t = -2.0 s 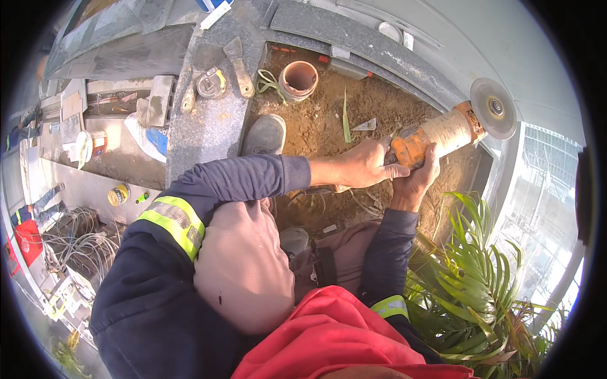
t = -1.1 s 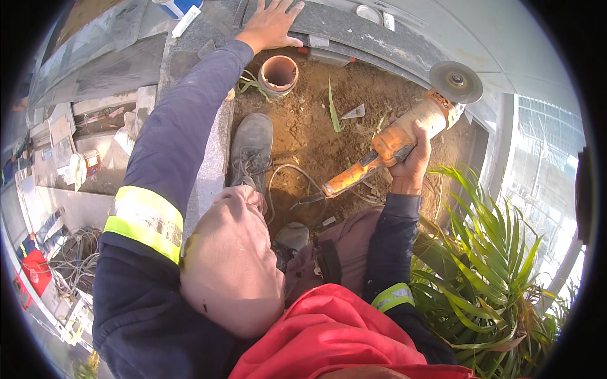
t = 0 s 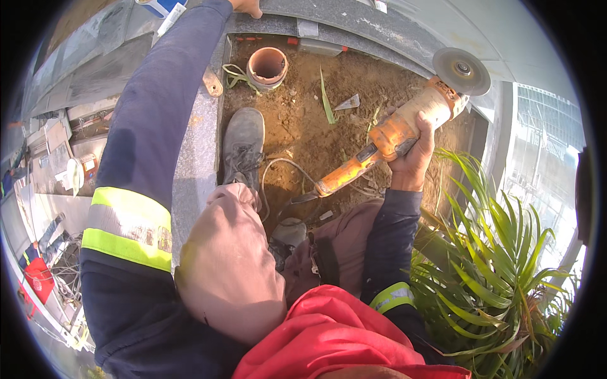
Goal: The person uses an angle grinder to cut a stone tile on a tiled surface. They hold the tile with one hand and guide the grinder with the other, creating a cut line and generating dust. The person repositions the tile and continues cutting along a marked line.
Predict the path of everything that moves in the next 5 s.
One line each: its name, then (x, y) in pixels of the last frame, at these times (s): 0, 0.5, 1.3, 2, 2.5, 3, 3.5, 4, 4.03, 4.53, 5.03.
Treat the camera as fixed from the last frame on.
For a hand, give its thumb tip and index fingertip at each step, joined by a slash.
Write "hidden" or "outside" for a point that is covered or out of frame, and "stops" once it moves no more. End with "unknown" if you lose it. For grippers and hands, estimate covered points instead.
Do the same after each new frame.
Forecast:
orange angle grinder: (415, 117) (413, 113) (414, 114) (416, 118) (422, 118) (412, 113) (406, 114) (364, 119) (362, 118) (335, 114) (330, 115)
long grey stone tile: (341, 13) (339, 11) (331, 13) (331, 13) (331, 13) (325, 9) (336, 16) (348, 36) stops
small grey tile offcut: (307, 28) (307, 28) (302, 25) (290, 26) (276, 24) (271, 24) (271, 24) hidden hidden hidden hidden
left hand: (253, 17)/outside (251, 14)/outside (315, 36)/(287, 23) (289, 33)/(266, 20) (278, 32)/(254, 23) (270, 29)/(250, 2) (252, 27)/outside (248, 44)/(262, 4) (248, 45)/(261, 5) (254, 47)/(258, 2) (253, 47)/(256, 2)
right hand: (418, 115)/(404, 103) (416, 115)/(401, 103) (419, 114)/(399, 103) (422, 119)/(403, 105) (422, 120)/(410, 106) (417, 116)/(402, 104) (406, 113)/(394, 105) (350, 126)/(356, 117) (347, 127)/(353, 117) (323, 126)/(332, 117) (317, 120)/(327, 113)

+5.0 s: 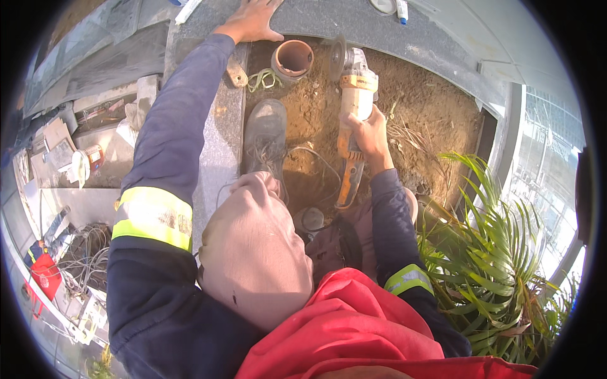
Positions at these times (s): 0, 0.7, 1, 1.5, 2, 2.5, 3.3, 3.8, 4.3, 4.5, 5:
orange angle grinder: (356, 110) (358, 106) (358, 102) (357, 99) (359, 94) (361, 94) (364, 94) (360, 105) (305, 78) (295, 67) (299, 70)
long grey stone tile: (372, 33) (371, 33) (371, 33) (372, 32) (373, 32) (375, 31) (382, 31) (427, 55) stops
right hand: (343, 115)/(351, 108) (348, 113)/(351, 105) (347, 109)/(350, 101) (348, 109)/(351, 100) (348, 104)/(352, 96) (351, 103)/(354, 95) (354, 101)/(354, 94) (375, 108)/(345, 94) (293, 105)/(313, 86) (280, 95)/(309, 82) (284, 92)/(302, 81)

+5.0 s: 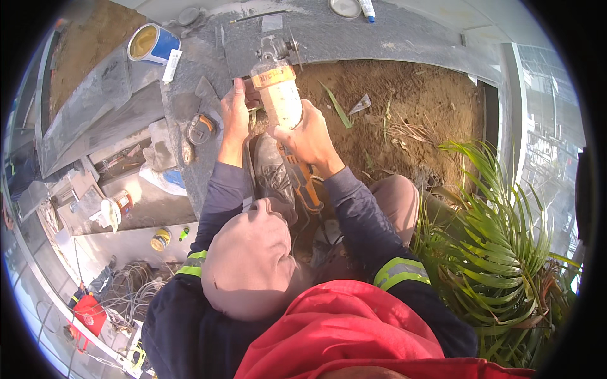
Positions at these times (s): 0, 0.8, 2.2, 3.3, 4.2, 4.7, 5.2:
orange angle grinder: (283, 104) (290, 97) (296, 104) stops
left hand: (237, 81)/(258, 82) (271, 67)/(275, 66) (277, 79)/(276, 74) (267, 53)/(256, 36) stops
right hand: (274, 130)/(289, 113) (279, 120)/(298, 106) (286, 125)/(300, 113) stops

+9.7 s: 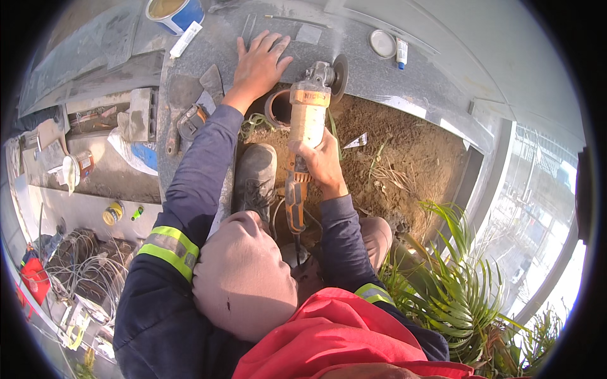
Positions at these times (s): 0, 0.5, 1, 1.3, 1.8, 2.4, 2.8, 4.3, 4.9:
orange angle grinder: (307, 123) (307, 123) (307, 123) (307, 123) (306, 123) (305, 128) (305, 126) (316, 169) (362, 180)
right hand: (294, 145)/(300, 130) (293, 144)/(301, 129) (294, 144)/(300, 129) (293, 144)/(300, 129) (293, 145)/(300, 129) (291, 147)/(297, 133) (293, 146)/(298, 131) (304, 194)/(309, 170) (378, 202)/(346, 173)

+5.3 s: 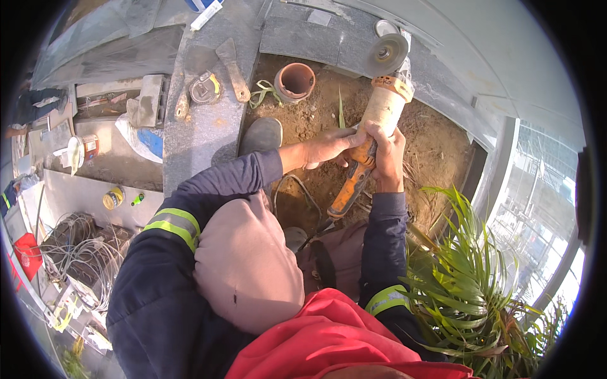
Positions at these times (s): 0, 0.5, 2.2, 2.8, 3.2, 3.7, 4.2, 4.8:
orange angle grinder: (379, 116) (365, 110) (362, 112) (359, 107) (357, 105) (366, 111) (422, 142) (409, 129)
long grey stone tile: (358, 53) (382, 64) (380, 68) (381, 62) (380, 61) (396, 69) (388, 68) (371, 57)
left hand: (365, 136)/(368, 145) (285, 60)/(292, 23) (284, 57)/(295, 23) (284, 55)/(294, 21) (283, 54)/(293, 21) (279, 56)/(292, 20) (276, 55)/(289, 19) (269, 49)/(282, 15)
right hand: (370, 125)/(369, 121) (352, 122)/(354, 119) (350, 124)/(350, 123) (348, 120)/(349, 118) (346, 119)/(347, 119) (353, 126)/(354, 121) (407, 151)/(406, 146) (398, 140)/(398, 134)

